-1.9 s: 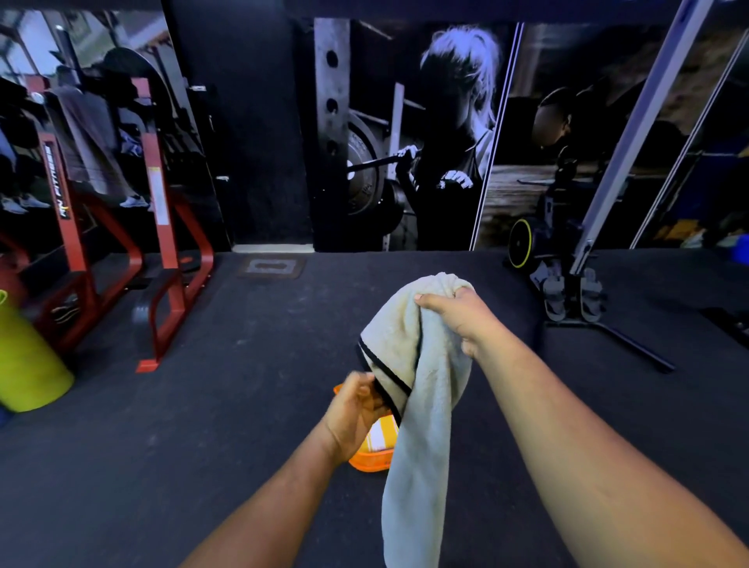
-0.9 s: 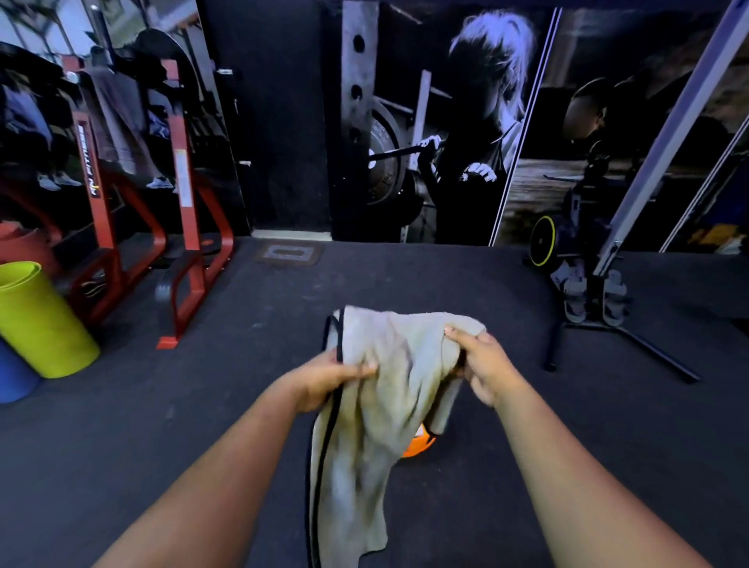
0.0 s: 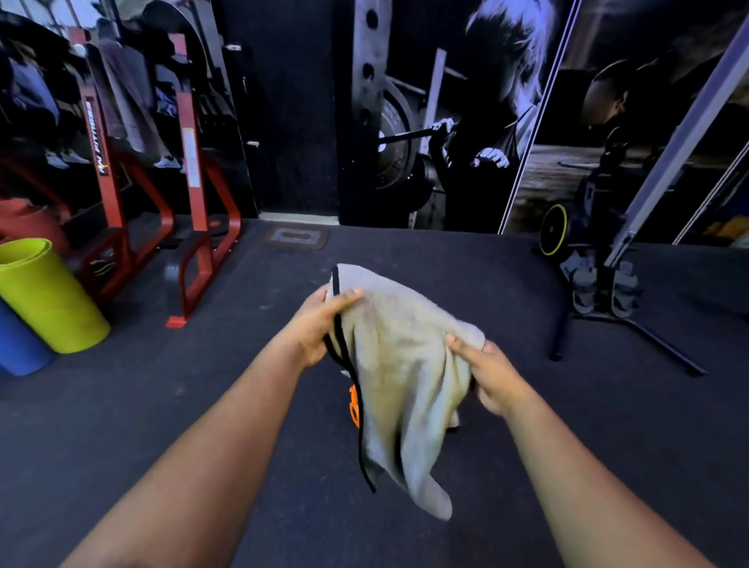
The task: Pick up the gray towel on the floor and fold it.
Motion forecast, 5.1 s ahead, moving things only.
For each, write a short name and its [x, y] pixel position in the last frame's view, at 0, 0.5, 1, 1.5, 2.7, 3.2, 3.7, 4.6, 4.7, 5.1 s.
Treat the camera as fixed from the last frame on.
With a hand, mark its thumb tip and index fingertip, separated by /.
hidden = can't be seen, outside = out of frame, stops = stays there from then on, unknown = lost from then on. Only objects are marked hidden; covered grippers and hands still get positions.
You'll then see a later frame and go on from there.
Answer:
gray towel with black trim: [400, 375] [394, 385] [402, 390] [404, 389] [408, 373] [424, 350] [394, 350] [417, 363] [422, 362] [452, 389]
left hand: [363, 298]/[365, 302] [351, 341]/[340, 337] [353, 308]/[353, 315] [342, 305]/[330, 294] [359, 292]/[357, 295] [372, 310]/[371, 292] [379, 282]/[383, 290] [376, 299]/[376, 298] [367, 296]/[368, 300] [415, 321]/[387, 322]
right hand: [443, 341]/[436, 344] [451, 347]/[450, 342] [461, 318]/[457, 325] [470, 320]/[486, 313] [499, 307]/[506, 303] [488, 284]/[489, 275] [476, 311]/[469, 305] [484, 326]/[502, 306] [496, 317]/[512, 299] [517, 320]/[527, 307]

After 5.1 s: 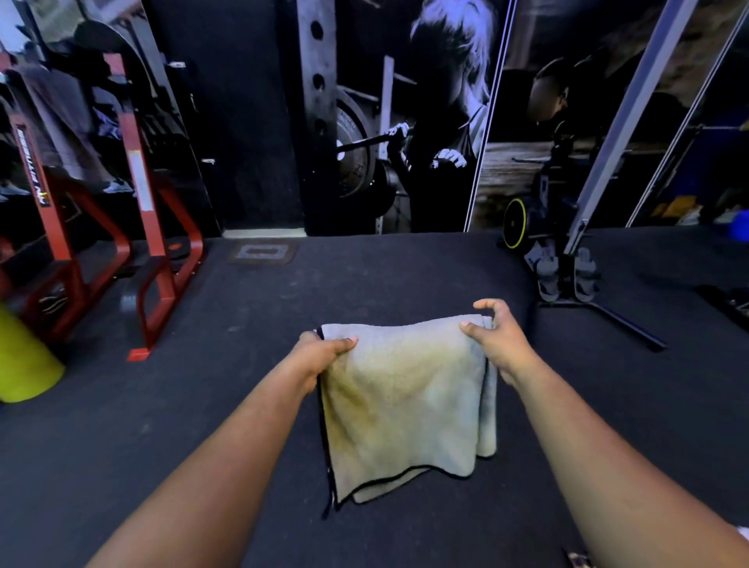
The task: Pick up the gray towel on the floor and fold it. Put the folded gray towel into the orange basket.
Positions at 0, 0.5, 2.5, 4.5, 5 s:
gray towel with black trim: [404, 401] [422, 378] [377, 411] [380, 400] [380, 400]
left hand: [360, 334]/[335, 338] [382, 361]/[381, 327] [372, 406]/[362, 398] [386, 349]/[368, 339] [448, 372]/[439, 341]
right hand: [462, 323]/[471, 308] [463, 359]/[458, 336] [383, 404]/[383, 399] [397, 353]/[417, 341] [464, 373]/[500, 358]

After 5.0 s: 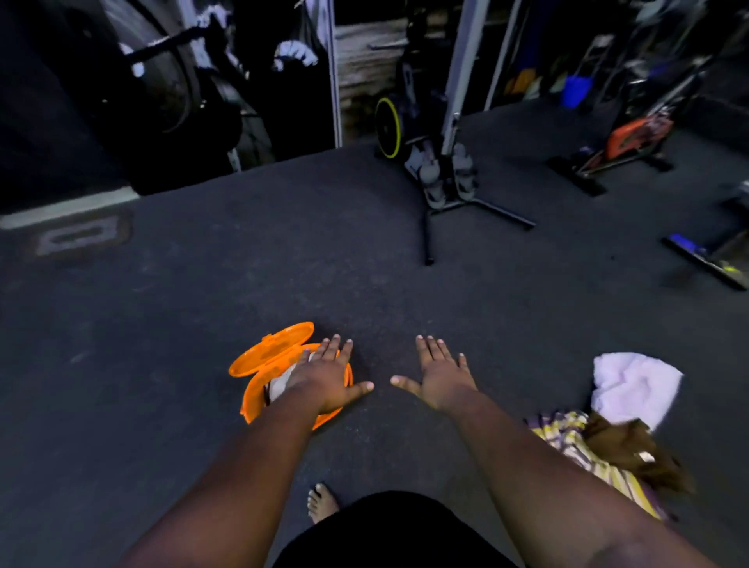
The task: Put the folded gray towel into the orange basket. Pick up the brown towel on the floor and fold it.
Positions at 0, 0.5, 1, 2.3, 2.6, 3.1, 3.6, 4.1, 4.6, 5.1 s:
brown towel: [634, 451] [634, 451] [634, 451] [634, 451] [634, 451] [627, 452] [685, 442] outside outside outside
left hand: [378, 384]/[354, 338] [565, 483]/[545, 403] outside/[708, 485] outside/[715, 404] [670, 443]/[649, 418] [604, 453]/[595, 431] [664, 430]/[635, 406] outside/[730, 387] outside/[705, 455] outside
right hand: [397, 378]/[430, 336] [601, 481]/[651, 446] outside outside [689, 459]/[693, 462] [613, 457]/[615, 472] [672, 438]/[670, 442] outside outside [706, 545]/[686, 530]

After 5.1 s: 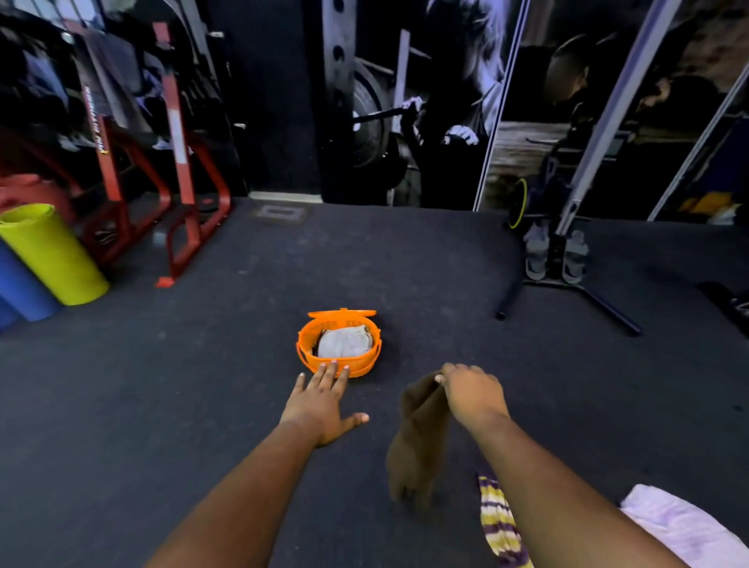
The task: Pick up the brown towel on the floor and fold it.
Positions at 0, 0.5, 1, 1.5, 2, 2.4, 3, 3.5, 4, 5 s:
brown towel: [419, 439] [319, 397] [307, 327] [289, 278] [309, 269] [304, 265] [299, 286] [294, 278] [314, 270] [284, 278]
left hand: [372, 410]/[345, 360] [302, 352]/[283, 313] [291, 299]/[300, 275] [283, 227]/[281, 229] [270, 239]/[264, 239] [283, 215]/[278, 220] [279, 230]/[281, 233] [302, 231]/[304, 224] [279, 235]/[281, 237] [273, 221]/[279, 221]
right hand: [441, 372]/[444, 376] [352, 309]/[358, 317] [298, 271]/[304, 278] [308, 263]/[323, 267] [351, 224]/[358, 230] [327, 217]/[331, 224] [331, 241]/[340, 247] [313, 242]/[308, 236] [333, 231]/[331, 229] [328, 245]/[317, 238]

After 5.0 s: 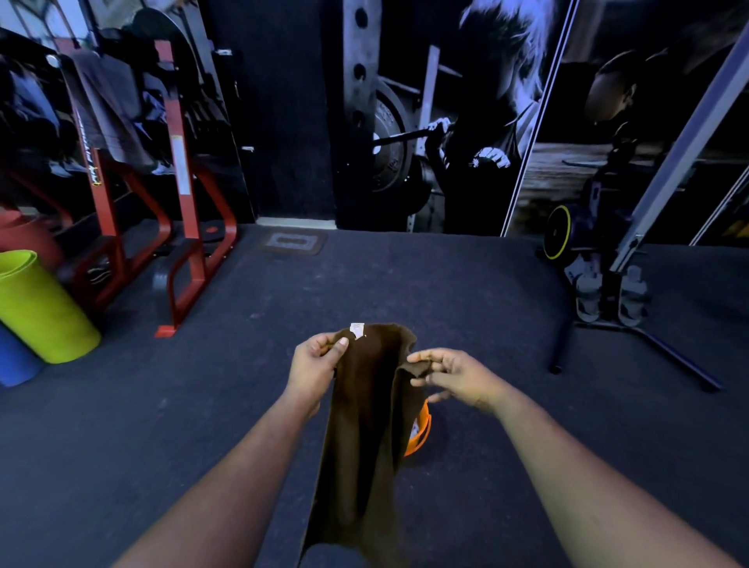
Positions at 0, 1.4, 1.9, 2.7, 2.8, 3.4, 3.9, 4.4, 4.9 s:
brown towel: [365, 433] [380, 441] [366, 407] [395, 388] [399, 400] [385, 370] [390, 379] [392, 377] [391, 385]
left hand: [344, 341]/[351, 338] [373, 346]/[382, 345] [315, 320]/[325, 328] [351, 342]/[351, 326] [342, 335]/[349, 327] [342, 296]/[379, 319] [356, 309]/[362, 306] [364, 304]/[366, 299] [355, 325]/[358, 323]
right hand: [431, 378]/[411, 367] [379, 350]/[386, 349] [432, 341]/[437, 341] [458, 296]/[466, 296] [458, 297]/[466, 296] [433, 318]/[438, 303] [430, 346]/[426, 341] [431, 351]/[429, 346] [443, 331]/[440, 328]

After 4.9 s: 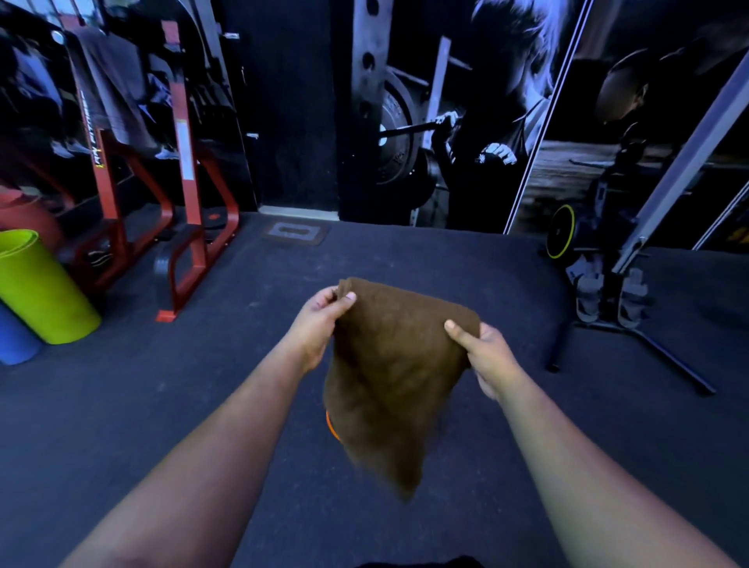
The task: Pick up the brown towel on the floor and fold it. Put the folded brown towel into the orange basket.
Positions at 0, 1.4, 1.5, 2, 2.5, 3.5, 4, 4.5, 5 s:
brown towel: [392, 375] [390, 385] [388, 381] [394, 331] [392, 363] [399, 357] [383, 368] [378, 369] [378, 407]
left hand: [358, 314]/[362, 312] [341, 330]/[341, 308] [339, 329]/[339, 313] [340, 260]/[343, 257] [339, 313]/[341, 312] [364, 355]/[363, 330] [349, 359]/[355, 358] unknown
right hand: [446, 323]/[443, 320] [452, 333]/[444, 311] [455, 330]/[444, 315] [446, 295]/[463, 277] [436, 297]/[446, 299] [439, 352]/[440, 341] [412, 354]/[406, 356] [406, 382]/[397, 363] [391, 421]/[395, 421]

